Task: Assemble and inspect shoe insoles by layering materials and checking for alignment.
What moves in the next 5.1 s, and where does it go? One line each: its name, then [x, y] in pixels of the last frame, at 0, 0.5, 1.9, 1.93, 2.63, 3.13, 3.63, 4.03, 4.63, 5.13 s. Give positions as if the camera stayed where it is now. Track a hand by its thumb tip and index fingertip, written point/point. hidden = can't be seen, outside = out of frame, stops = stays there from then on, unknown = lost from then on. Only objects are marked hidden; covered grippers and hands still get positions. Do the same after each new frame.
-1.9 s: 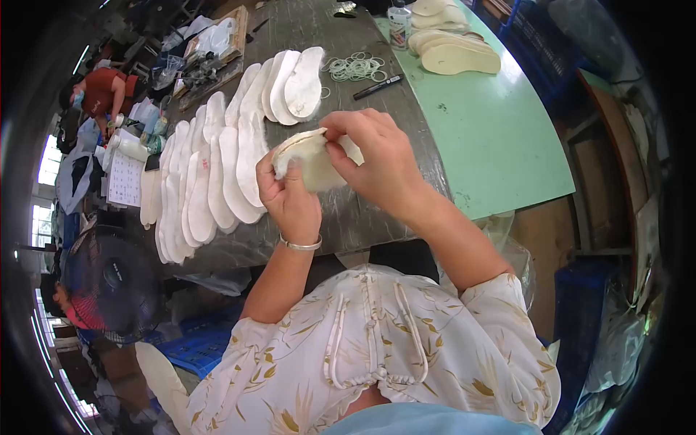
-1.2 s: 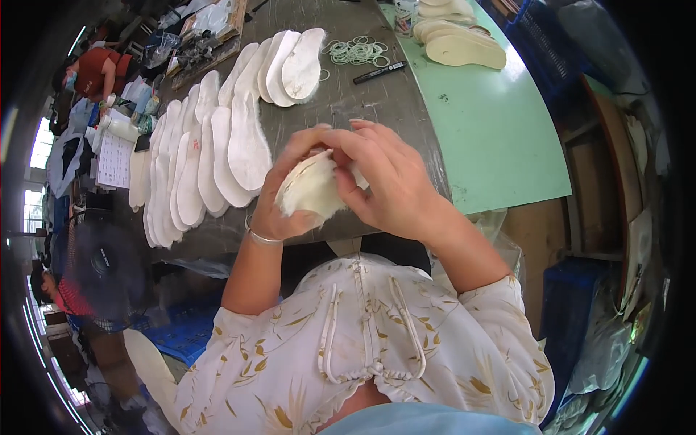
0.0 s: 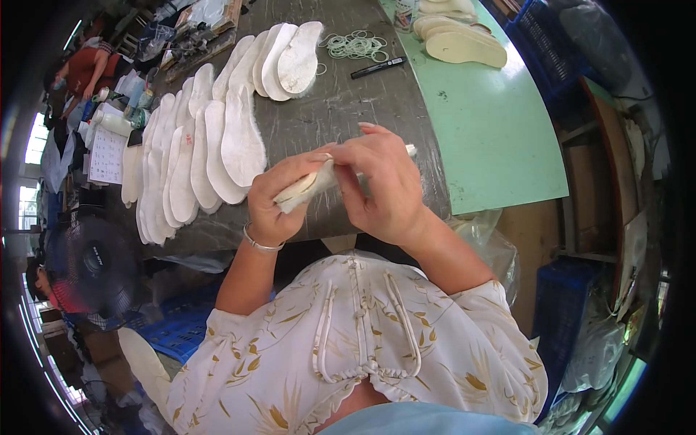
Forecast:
fleece insole with beige backing: [326, 177] [331, 178] [320, 187] [317, 187] [323, 164] [298, 156] [287, 161] [278, 145] [297, 121] [314, 120]
left hand: [311, 189]/[319, 162] [309, 182]/[307, 142] [299, 202]/[310, 180] [299, 201]/[310, 179] [315, 149]/[326, 134] [298, 93]/[309, 102] [283, 88]/[282, 101] [228, 65]/[236, 71] [260, 55]/[274, 58] [292, 62]/[302, 67]
right hand: [337, 169]/[336, 152] [338, 173]/[339, 151] [362, 183]/[355, 155] [365, 179]/[360, 150] [369, 129]/[359, 105] [331, 116]/[310, 100] [308, 126]/[298, 117] [339, 224]/[326, 218] [354, 89]/[335, 76] [340, 68]/[325, 59]

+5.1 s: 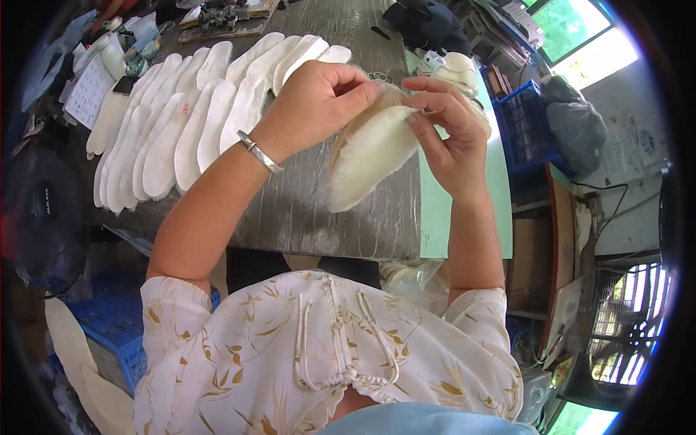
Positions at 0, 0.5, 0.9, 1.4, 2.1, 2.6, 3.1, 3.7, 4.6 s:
fleece insole with beige backing: [370, 147] [376, 154] [376, 152] [372, 156] [370, 142] [355, 124] [346, 126] [357, 129] [348, 135]
left hand: [377, 90]/[374, 97] [389, 96]/[384, 106] [395, 106]/[389, 114] [375, 130]/[378, 119] [349, 110]/[356, 96] [313, 87]/[320, 73] [293, 92]/[304, 78] [307, 107]/[314, 88] [310, 116]/[310, 93]
right hand: [411, 116]/[408, 104] [414, 117]/[412, 106] [412, 120]/[414, 109] [404, 128]/[404, 116] [403, 123]/[409, 123] [385, 138]/[397, 128] [376, 141]/[390, 131] [382, 131]/[394, 128] [378, 153]/[387, 147]

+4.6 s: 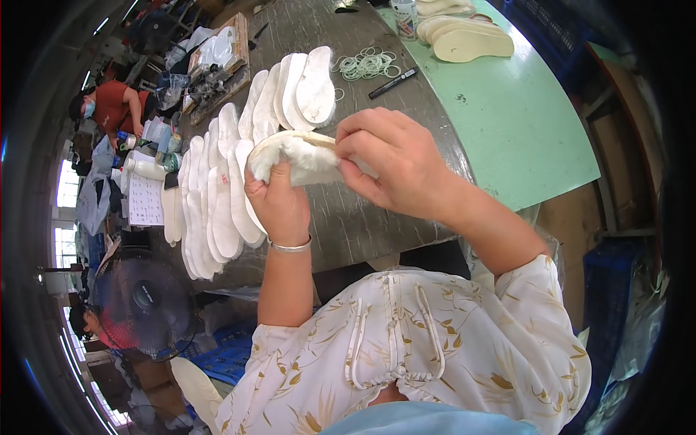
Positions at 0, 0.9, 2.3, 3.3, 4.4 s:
fleece insole with beige backing: [315, 158] [347, 156] [360, 163] [360, 184] [375, 193]
left hand: [281, 158]/[270, 140] [324, 176]/[311, 130] [333, 173]/[334, 149] [340, 173]/[336, 162] [358, 176]/[357, 177]
right hand: [347, 160]/[347, 152] [359, 153]/[364, 147] [364, 165]/[362, 151] [369, 180]/[368, 171] [377, 206]/[378, 202]

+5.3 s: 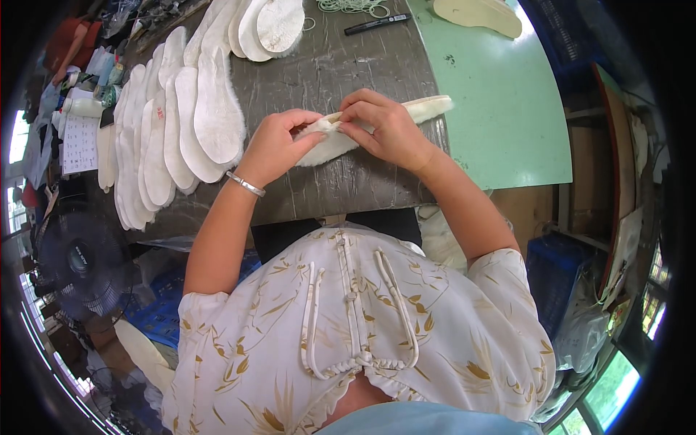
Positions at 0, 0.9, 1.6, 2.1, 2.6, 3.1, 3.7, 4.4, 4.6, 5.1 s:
fleece insole with beige backing: [346, 133] [351, 133] [360, 119] [348, 127] [338, 135] [354, 117] [344, 130] [289, 94] [288, 109] [310, 165]
left hand: [323, 139]/[324, 123] [324, 126]/[325, 119] [315, 123]/[313, 118] [320, 128]/[318, 120] [328, 120]/[327, 122] [308, 86]/[307, 87] [324, 111]/[334, 102] [226, 25]/[231, 17] outside [290, 61]/[300, 47]
right hand: [345, 128]/[349, 121] [356, 131]/[353, 123] [356, 165]/[348, 146] [361, 137]/[348, 122] [351, 139]/[340, 127] [331, 159]/[331, 152] [344, 133]/[343, 125] [368, 136]/[315, 115] [345, 167]/[319, 143] [331, 164]/[291, 108]

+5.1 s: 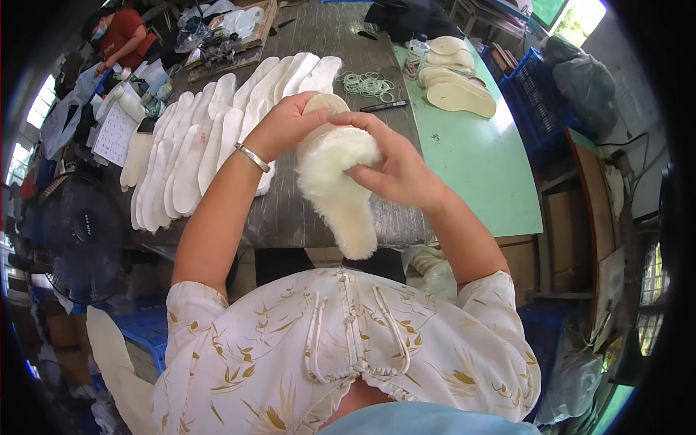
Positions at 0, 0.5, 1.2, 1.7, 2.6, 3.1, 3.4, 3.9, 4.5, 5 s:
fleece insole with beige backing: [335, 179] [342, 137] [351, 145] [354, 149] [355, 144] [350, 146] [345, 145] [341, 142] [336, 145] [315, 149]
left hand: [334, 113]/[338, 108] [341, 96]/[341, 93] [347, 87]/[357, 91] [359, 84]/[369, 97] [352, 113]/[365, 103] [342, 142]/[347, 112] [336, 135]/[343, 113] [324, 133]/[325, 110] [316, 137]/[322, 120] [289, 116]/[300, 112]
right hand: [353, 172]/[337, 133] [373, 133]/[361, 115] [370, 111]/[366, 96] [380, 110]/[373, 94] [379, 113]/[373, 93] [367, 113]/[363, 101] [361, 117]/[357, 104] [352, 124]/[343, 112] [357, 116]/[356, 108] [333, 123]/[337, 110]

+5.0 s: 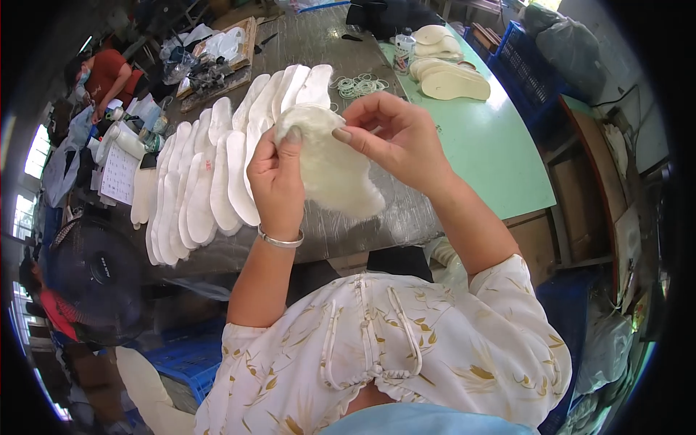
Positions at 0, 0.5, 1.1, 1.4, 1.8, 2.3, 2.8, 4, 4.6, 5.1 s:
fleece insole with beige backing: [329, 163] [311, 156] [296, 156] [294, 161] [332, 169] [344, 186] [358, 198] [358, 200] [357, 203] [350, 196]
left hand: [298, 134]/[307, 128] [263, 149]/[269, 131] [234, 150]/[238, 127] [222, 165]/[236, 138] [309, 179]/[299, 144] [321, 191]/[324, 180] [331, 204]/[335, 191] [342, 209]/[346, 198] [351, 215]/[349, 198] [321, 213]/[337, 192]
right hand: [344, 135]/[344, 121] [343, 149]/[345, 141] [338, 157]/[344, 145] [338, 154]/[343, 145] [339, 168]/[343, 164] [370, 173]/[362, 148] [366, 198]/[360, 188] [366, 196]/[368, 191] [368, 205]/[367, 199] [369, 206]/[367, 191]

